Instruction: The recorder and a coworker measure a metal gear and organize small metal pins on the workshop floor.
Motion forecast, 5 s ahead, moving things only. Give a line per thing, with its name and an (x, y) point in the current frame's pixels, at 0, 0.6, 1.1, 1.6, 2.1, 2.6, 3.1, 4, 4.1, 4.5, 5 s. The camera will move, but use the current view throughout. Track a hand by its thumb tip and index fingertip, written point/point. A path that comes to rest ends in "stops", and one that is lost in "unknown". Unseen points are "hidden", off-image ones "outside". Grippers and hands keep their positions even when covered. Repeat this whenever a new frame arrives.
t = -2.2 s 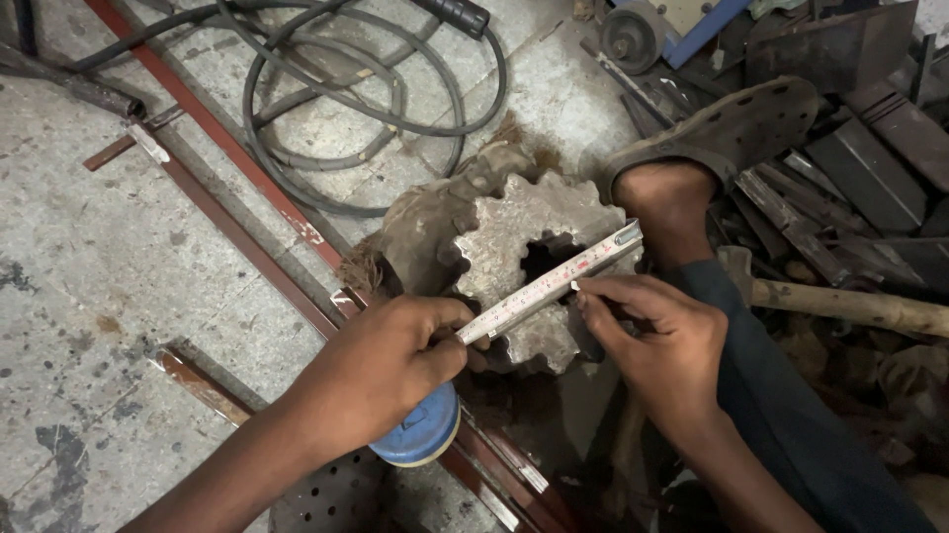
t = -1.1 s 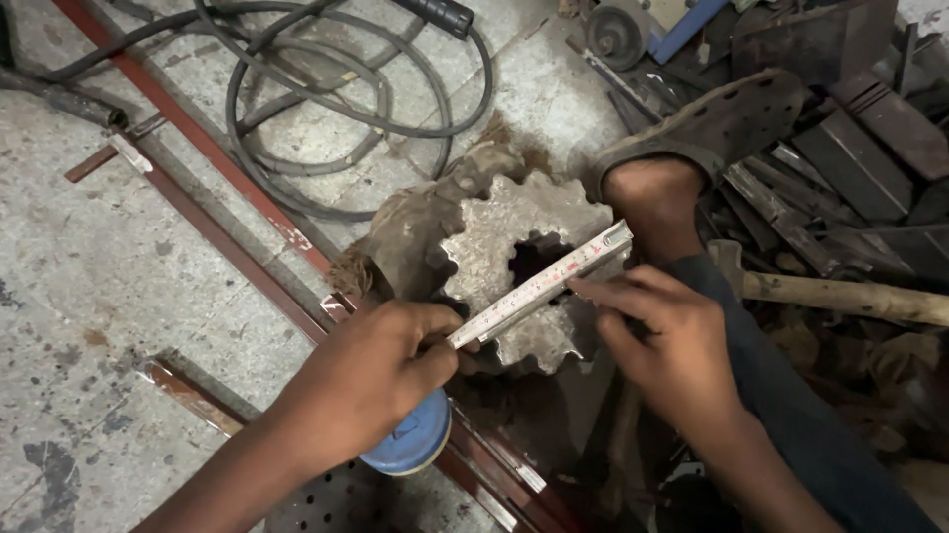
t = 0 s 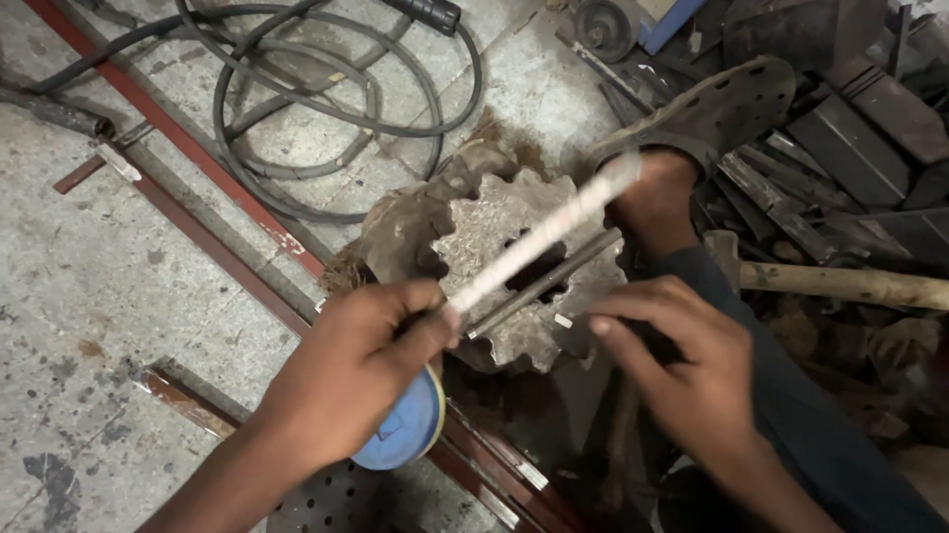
blue tape measure: (406, 417) (607, 310) (602, 300) (600, 297) (598, 297) (595, 299) (625, 405) (446, 517) stops
small white chalk piece: (564, 320) (564, 320) (564, 320) (564, 320) (564, 320) (564, 320) (564, 320) (584, 282) (577, 286) (566, 283) (563, 284)
left hand: (450, 335)/(454, 352) (484, 372)/(499, 366) (509, 370)/(505, 404) (481, 375)/(494, 396) (486, 372)/(500, 400) (493, 386)/(490, 425) (566, 478)/(536, 388) (525, 331)/(519, 299) (520, 326)/(515, 303) stops
right hand: (595, 334)/(592, 308) (690, 270)/(721, 248) (687, 253)/(721, 226) (678, 252)/(710, 234) (670, 247)/(687, 248) (664, 247)/(687, 249) (610, 400)/(602, 347) (589, 302)/(592, 280) (585, 299)/(585, 279) (583, 296)/(581, 276) (578, 297)/(575, 275)

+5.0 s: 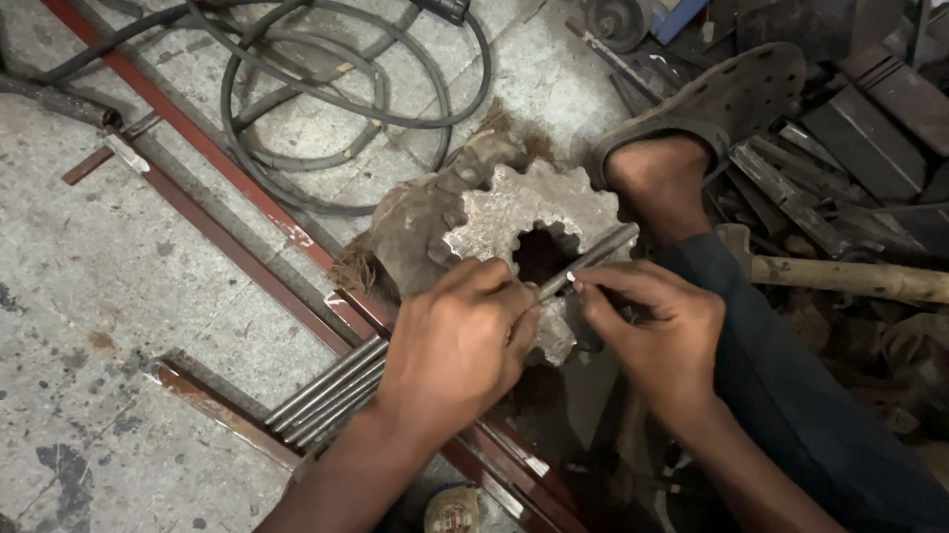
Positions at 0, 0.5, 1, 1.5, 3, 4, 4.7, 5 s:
blue tape measure: (452, 511) (452, 511) (452, 511) (452, 511) hidden (471, 484) (494, 313) (503, 309)
small white chalk piece: (571, 275) (581, 280) (581, 276) (577, 280) (596, 306) stops
left hand: (525, 315)/(524, 299) (524, 316)/(522, 300) (523, 318)/(524, 301) (528, 318)/(525, 298) (320, 417)/(336, 405) (476, 455)/(454, 332) (352, 431)/(364, 395) (404, 380)/(377, 400)
right hand: (586, 289)/(583, 267) (592, 290)/(592, 269) (591, 289)/(588, 267) (590, 290)/(587, 267) (565, 204)/(555, 184) (563, 448)/(526, 403) (660, 231)/(657, 223) (631, 214)/(631, 203)

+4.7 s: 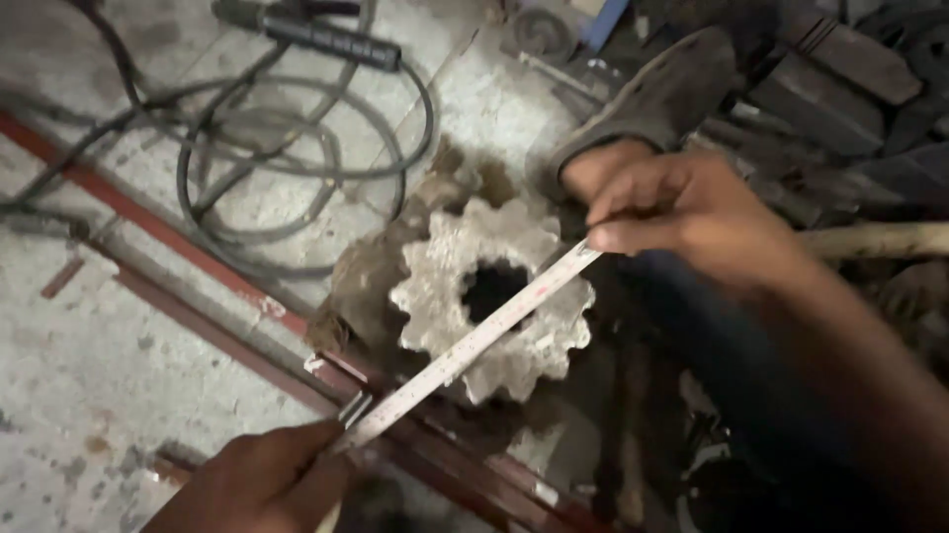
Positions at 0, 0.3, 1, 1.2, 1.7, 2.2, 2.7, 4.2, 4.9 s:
blue tape measure: (460, 355) (471, 348) (466, 347) (463, 350) (631, 314) (582, 302) (588, 283) (566, 280) (571, 281)
left hand: (345, 487)/(360, 448) (385, 432)/(368, 453) (357, 473)/(373, 433) (365, 463)/(377, 437) (428, 401)/(434, 395) (455, 414)/(461, 395) (453, 397)/(416, 374) (462, 390)/(460, 369) (465, 395)/(466, 374)
right hand: (599, 255)/(594, 248) (581, 236)/(581, 224) (574, 234)/(571, 224) (579, 227)/(579, 211) (609, 377)/(602, 307) (688, 221)/(706, 188) (693, 210)/(718, 183) (657, 215)/(684, 174) (657, 207)/(691, 164)

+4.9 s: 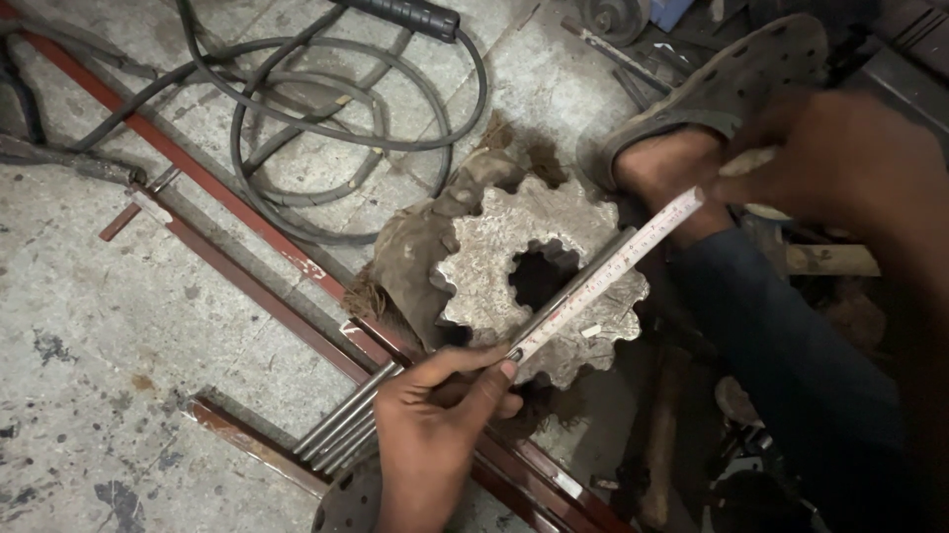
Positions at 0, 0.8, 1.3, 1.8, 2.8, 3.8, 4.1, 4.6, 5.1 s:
blue tape measure: (620, 264) (634, 270) (570, 496) hidden hidden hidden hidden hidden hidden
small white chalk piece: (592, 330) (592, 330) (592, 330) (592, 330) (592, 330) (601, 310) (596, 276) (561, 274) (560, 270)
left hand: (505, 371)/(506, 351) (494, 388)/(490, 357) (528, 529)/(531, 492) (525, 338)/(526, 327) (526, 337)/(528, 326) (530, 343)/(522, 318) (527, 339)/(517, 321) (518, 347)/(508, 342) (518, 348)/(510, 346)
right hand: (713, 194)/(752, 151) (748, 220)/(762, 191) (545, 523)/(526, 454) (614, 245)/(614, 233) (586, 273)/(581, 262) (603, 313)/(597, 295) (609, 284)/(601, 269) (581, 274)/(574, 257) (580, 267)/(572, 257)

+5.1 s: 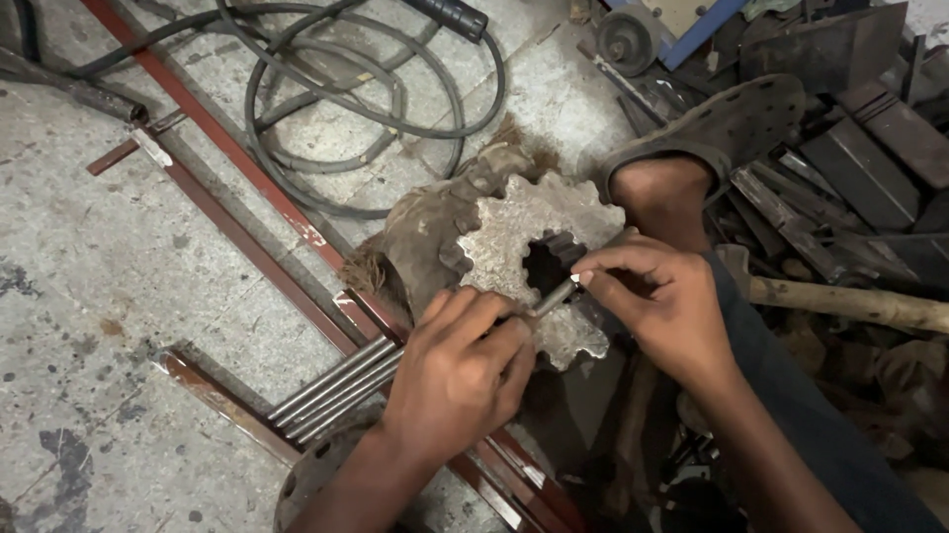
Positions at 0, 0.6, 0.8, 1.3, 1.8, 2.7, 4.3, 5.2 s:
small white chalk piece: (575, 277) (573, 280) (573, 282) (573, 276) (571, 276) (586, 287) hidden (661, 460)
short steel rod: (558, 296) (553, 299) (554, 298) (555, 296) (555, 296) (569, 304) outside outside
left hand: (526, 345)/(519, 342) (525, 345)/(522, 332) (524, 344)/(522, 332) (523, 344)/(519, 334) (524, 343)/(521, 333) (522, 344)/(523, 333) outside (477, 381)/(480, 343)
right hand: (586, 279)/(580, 268) (582, 280)/(576, 267) (588, 276)/(582, 269) (585, 277)/(578, 264) (581, 276)/(575, 264) (602, 284)/(593, 273) (570, 401)/(557, 402) (667, 438)/(650, 435)

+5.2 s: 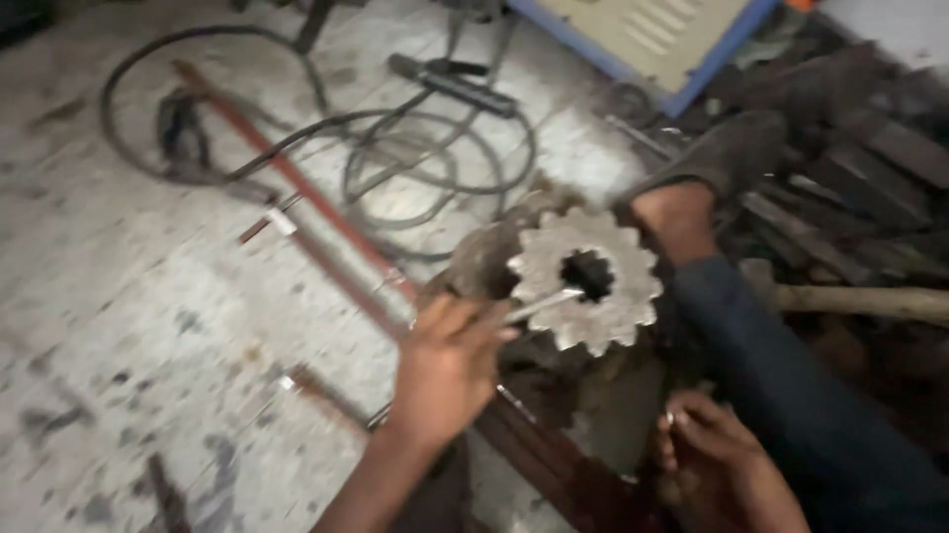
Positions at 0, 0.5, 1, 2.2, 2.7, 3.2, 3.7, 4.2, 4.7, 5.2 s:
blue tape measure: hidden hidden hidden (619, 532) (587, 394) (578, 273) (584, 271) (585, 278) (586, 281) (579, 283)
small white chalk piece: (669, 419) (706, 375) (690, 400) hidden hidden hidden hidden (686, 276) stops
short steel rod: (526, 309) (601, 275) (601, 286) (601, 286) (601, 286) (601, 286) (601, 286) hidden hidden hidden
left hand: (498, 334)/(498, 304) (593, 303)/(604, 266) outside/(609, 523) outside/(622, 492) (617, 407)/(587, 384) (514, 278)/(497, 270) (524, 271)/(502, 278) (525, 276)/(504, 283) (513, 286)/(493, 294) (506, 298)/(517, 286)
right hand: (684, 412)/(669, 412) (719, 374)/(698, 364) (697, 375)/(694, 387) (695, 416)/(692, 437) (651, 388)/(648, 376) (688, 263)/(684, 265) (672, 261)/(665, 261) (661, 287)/(673, 256) stops

